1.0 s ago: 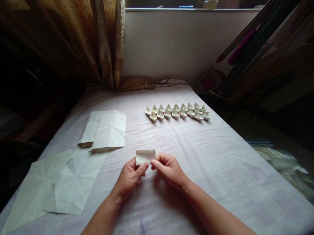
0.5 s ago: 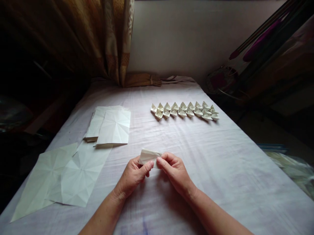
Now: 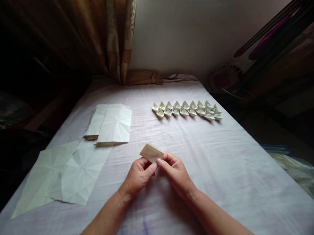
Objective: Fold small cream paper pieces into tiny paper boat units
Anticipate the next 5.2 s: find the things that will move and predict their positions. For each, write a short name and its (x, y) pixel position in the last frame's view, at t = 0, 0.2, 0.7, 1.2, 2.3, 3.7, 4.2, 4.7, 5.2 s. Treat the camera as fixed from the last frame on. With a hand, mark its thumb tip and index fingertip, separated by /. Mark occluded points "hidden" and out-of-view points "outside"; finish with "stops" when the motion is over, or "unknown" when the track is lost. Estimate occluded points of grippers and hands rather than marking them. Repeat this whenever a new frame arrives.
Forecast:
small folded cream paper: (152, 153) (152, 153) (151, 154) (152, 155) (157, 152) (153, 139) (152, 140) stops
left hand: (161, 163)/(157, 169) (163, 164)/(157, 171) (161, 164)/(155, 172) (162, 164)/(157, 174) (131, 146)/(138, 152) (145, 141)/(145, 131) (146, 142)/(148, 133) (146, 143)/(147, 136) (144, 146)/(149, 145)
right hand: (156, 159)/(162, 167) (160, 154)/(164, 163) (156, 159)/(162, 167) (157, 160)/(159, 165) (159, 156)/(166, 164) (160, 142)/(160, 134) (160, 144)/(157, 138) (161, 144)/(157, 137) (157, 148)/(154, 152)

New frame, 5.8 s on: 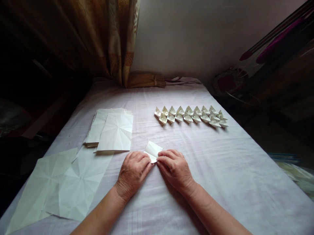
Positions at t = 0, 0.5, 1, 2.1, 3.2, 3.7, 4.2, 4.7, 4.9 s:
left hand: (152, 163)/(151, 164) (152, 159)/(150, 161) (151, 157)/(150, 155) (149, 157)/(150, 151) stops

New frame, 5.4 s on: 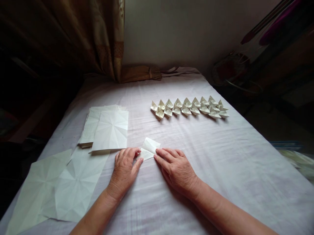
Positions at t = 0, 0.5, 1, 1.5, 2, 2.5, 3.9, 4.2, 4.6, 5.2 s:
small folded cream paper: (149, 149) (149, 148) (149, 149) (150, 149) (151, 150) (151, 159) (144, 164) stops
left hand: (140, 158)/(140, 154) (157, 175)/(154, 158) (148, 173)/(148, 160) (150, 166)/(147, 154) (143, 155)/(143, 159) (142, 164)/(146, 162) (142, 184)/(148, 175) stops
right hand: (159, 163)/(154, 157) (160, 164)/(153, 157) (159, 163)/(153, 158) (159, 164)/(153, 158) (163, 161)/(155, 153) (157, 169)/(153, 164) (151, 162)/(153, 167) stops

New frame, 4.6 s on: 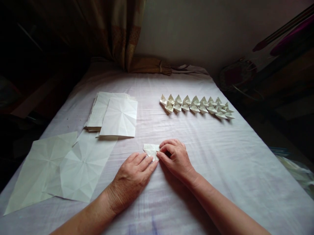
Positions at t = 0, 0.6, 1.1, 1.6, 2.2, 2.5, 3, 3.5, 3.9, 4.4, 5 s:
left hand: (152, 170)/(158, 163) (153, 170)/(158, 163) (150, 169)/(156, 161) (151, 169)/(158, 161) (153, 169)/(158, 162) (151, 169)/(159, 162) (151, 170)/(159, 163) (151, 171)/(156, 167) (152, 168)/(158, 163) (157, 161)/(157, 163) (152, 167)/(157, 162)
right hand: (159, 151)/(161, 155) (159, 151)/(161, 155) (159, 152)/(161, 155) (159, 152)/(161, 155) (159, 152)/(160, 155) (159, 152)/(160, 153) (164, 151)/(166, 152) (158, 155)/(164, 150) (168, 145)/(169, 146) (165, 157)/(161, 157) (162, 166)/(158, 164)

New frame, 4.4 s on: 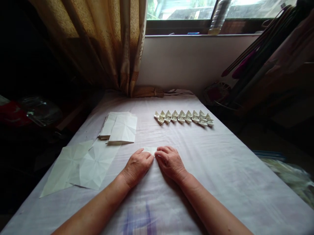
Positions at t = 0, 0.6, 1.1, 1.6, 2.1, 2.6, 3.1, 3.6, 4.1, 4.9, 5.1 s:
small folded cream paper: (151, 151) (151, 149) (150, 149) (151, 150) (152, 156) (154, 161) (152, 161) (153, 151) stops
left hand: (151, 158)/(152, 161) (147, 162)/(151, 160) (145, 164)/(148, 160) (144, 163)/(148, 161) (144, 163)/(148, 160) (148, 163)/(150, 159) (150, 164)/(150, 158) (150, 150)/(153, 148) (152, 162)/(153, 152) (151, 164)/(153, 153) (150, 164)/(152, 152)
right hand: (158, 156)/(154, 157) (154, 162)/(152, 161) (153, 161)/(152, 161) (161, 158)/(161, 160) (145, 154)/(141, 151) (163, 153)/(160, 156) (157, 168)/(152, 161) (156, 154)/(153, 147) (153, 152)/(151, 144) stops

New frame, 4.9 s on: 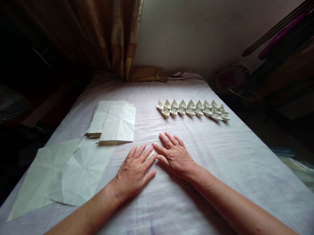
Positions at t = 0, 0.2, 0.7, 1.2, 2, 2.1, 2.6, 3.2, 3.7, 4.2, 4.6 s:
left hand: (154, 170)/(157, 156) (153, 170)/(156, 155) (149, 166)/(153, 157) (150, 163)/(153, 154) (145, 167)/(149, 159) (143, 167)/(148, 159) (152, 163)/(156, 152) (152, 158)/(154, 156) (155, 159)/(154, 155) (152, 155)/(154, 155) (151, 153)/(151, 155)
right hand: (156, 156)/(153, 145) (157, 154)/(154, 144) (157, 155)/(154, 142) (154, 164)/(152, 146) (161, 169)/(157, 152) (163, 169)/(159, 151) (164, 168)/(159, 151) (167, 157)/(163, 153) (168, 152)/(166, 155) (165, 153)/(164, 152) (165, 149)/(165, 153)

